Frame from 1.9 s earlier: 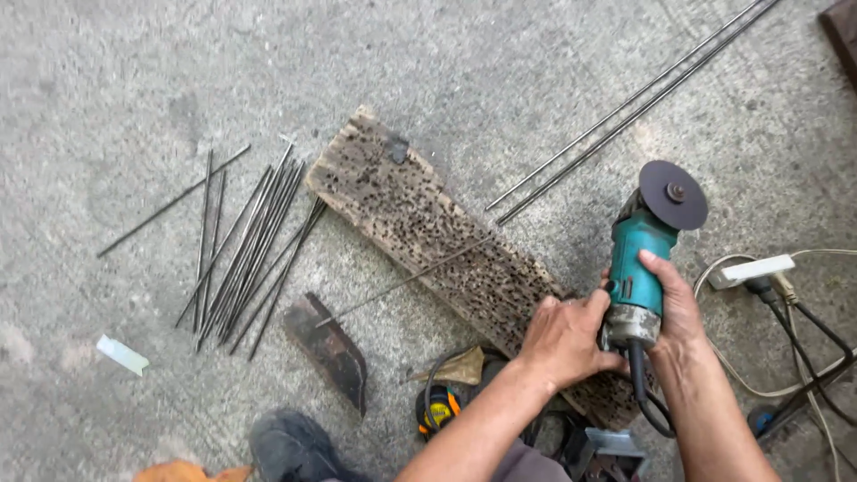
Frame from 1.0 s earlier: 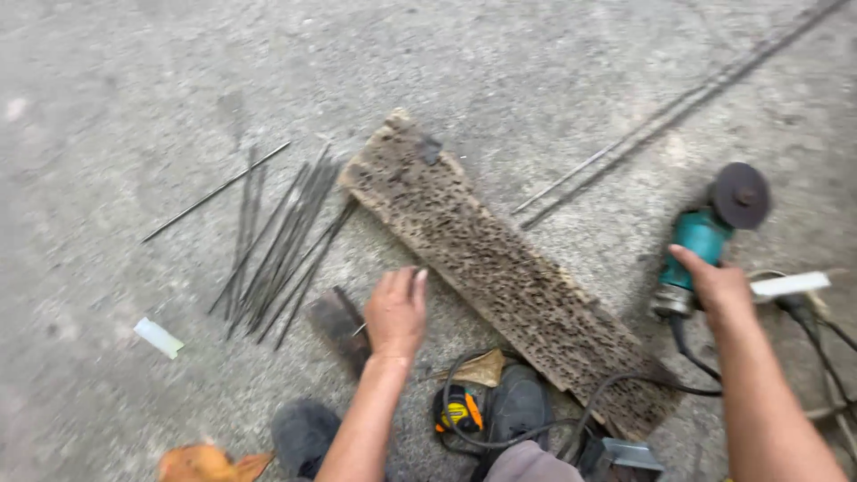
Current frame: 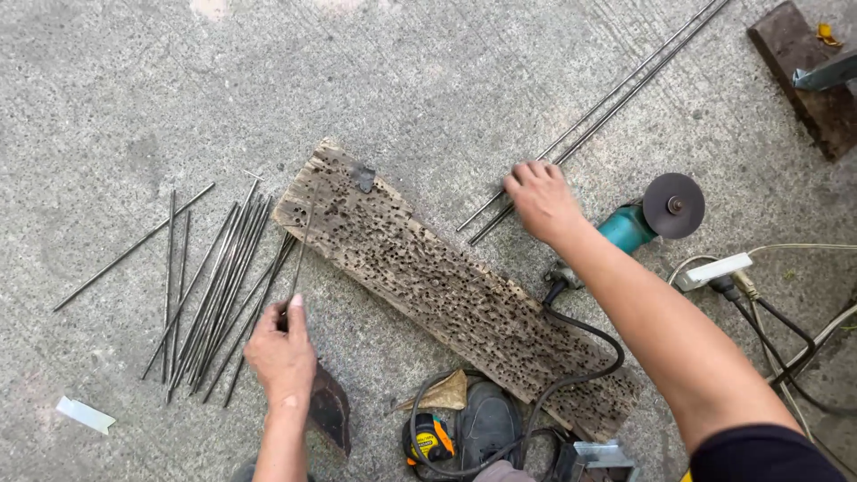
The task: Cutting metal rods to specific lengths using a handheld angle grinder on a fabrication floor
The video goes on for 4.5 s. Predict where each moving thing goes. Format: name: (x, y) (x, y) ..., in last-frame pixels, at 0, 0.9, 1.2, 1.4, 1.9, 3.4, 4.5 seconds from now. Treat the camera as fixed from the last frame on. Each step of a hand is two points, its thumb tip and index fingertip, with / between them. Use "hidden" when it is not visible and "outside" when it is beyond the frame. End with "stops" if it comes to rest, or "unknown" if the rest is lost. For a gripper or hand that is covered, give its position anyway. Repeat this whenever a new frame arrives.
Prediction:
teal angle grinder: (627, 228) (627, 228) (627, 228) (627, 228) (627, 228) (627, 228) (653, 213)
short metal rod: (297, 262) (239, 266) (163, 261) (224, 317) (299, 312) (330, 303) (370, 295)
pair of long metal rods: (595, 120) (579, 129) (517, 174) (450, 220) (381, 240) (390, 240) (506, 159)
left hand: (295, 304)/(294, 307) (239, 322)/(237, 324) (176, 323)/(175, 322) (226, 299)/(226, 299) (321, 286)/(315, 287) (340, 301)/(334, 302) (380, 296)/(364, 303)
right hand: (528, 196)/(512, 180) (515, 191)/(531, 182) (471, 212)/(488, 225) (371, 306)/(374, 306) (359, 321)/(353, 303) (356, 283)/(350, 279) (625, 226)/(628, 228)

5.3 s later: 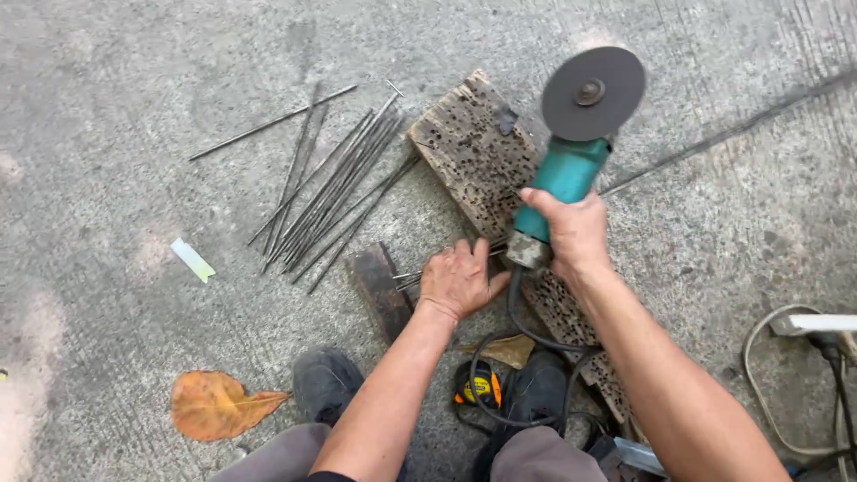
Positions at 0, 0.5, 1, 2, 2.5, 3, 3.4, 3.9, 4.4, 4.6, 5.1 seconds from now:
teal angle grinder: (569, 167) (760, 212) (685, 216) (653, 224) (655, 222) (672, 225) (667, 229) (667, 229) (672, 231) (685, 253) (681, 240)
short metal rod: (475, 258) (487, 247) (480, 239) (479, 239) (481, 238) (483, 243) (487, 238) (487, 239) (490, 239) (489, 239) (496, 243)
pair of long metal rods: (629, 179) (584, 202) (627, 177) (642, 166) (648, 162) (666, 161) (651, 170) (653, 169) (664, 165) (675, 162) (653, 174)
left hand: (507, 273)/(461, 251) (491, 249)/(463, 246) (485, 240)/(467, 246) (489, 244)/(471, 243) (490, 242)/(472, 240) (490, 245)/(471, 250) (493, 239)/(473, 249) (495, 242)/(475, 250) (501, 243)/(478, 251) (501, 244)/(480, 251) (508, 246)/(484, 255)
right hand: (534, 219)/(554, 207) (699, 224)/(725, 200) (672, 254)/(717, 230) (640, 261)/(682, 225) (638, 263)/(680, 227) (661, 265)/(705, 246) (656, 267)/(693, 236) (656, 269)/(693, 235) (652, 273)/(693, 237) (653, 283)/(690, 263) (662, 280)/(701, 248)

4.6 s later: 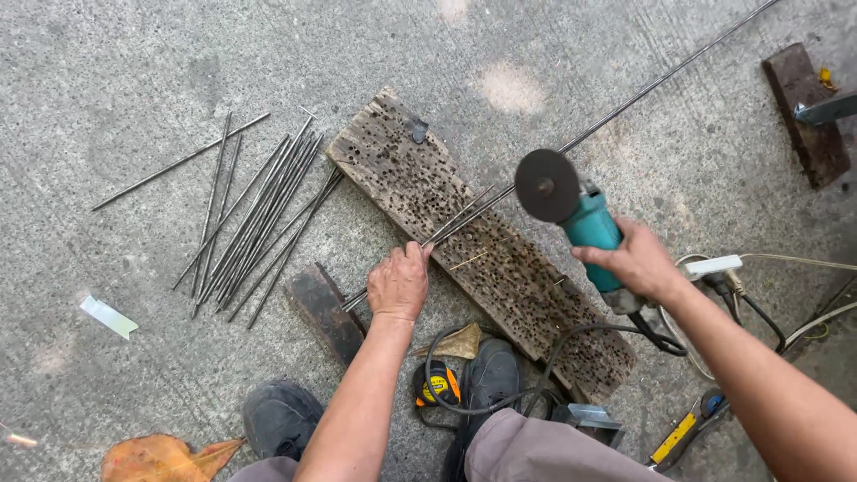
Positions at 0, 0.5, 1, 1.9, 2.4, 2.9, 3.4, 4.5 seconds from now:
teal angle grinder: (587, 228) (582, 217) (596, 255) (583, 219) stops
pair of long metal rods: (562, 151) (547, 164) (560, 160) (551, 164) (552, 162) (557, 160) stops
right hand: (567, 258)/(592, 235) (574, 254)/(598, 221) (568, 275)/(583, 266) (575, 254)/(603, 220) (574, 254)/(601, 220) (571, 254)/(600, 220) (573, 259)/(605, 227) (574, 256)/(604, 227)

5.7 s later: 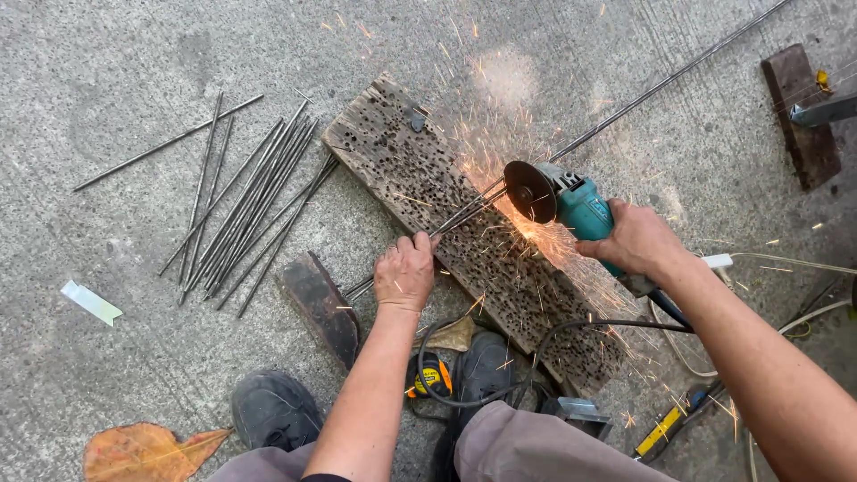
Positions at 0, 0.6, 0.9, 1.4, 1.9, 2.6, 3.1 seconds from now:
teal angle grinder: (583, 212) (581, 212) (581, 212) (579, 207) (568, 226) (639, 224) (609, 242)
short metal rod: (423, 240) (422, 239) (422, 238) (422, 240) (419, 243) (237, 169) (589, 278)
pair of long metal rods: (565, 150) (568, 146) (571, 143) (574, 145) (593, 128) (623, 105) (623, 105)
left hand: (439, 238)/(417, 247) (438, 238)/(416, 247) (438, 238)/(416, 247) (436, 239)/(416, 249) (433, 240)/(413, 251) (237, 205)/(226, 216) (609, 313)/(579, 286)
right hand: (571, 251)/(605, 220) (571, 252)/(604, 223) (570, 254)/(605, 225) (565, 247)/(603, 220) (569, 261)/(596, 233) (631, 241)/(632, 242) (619, 244)/(597, 246)

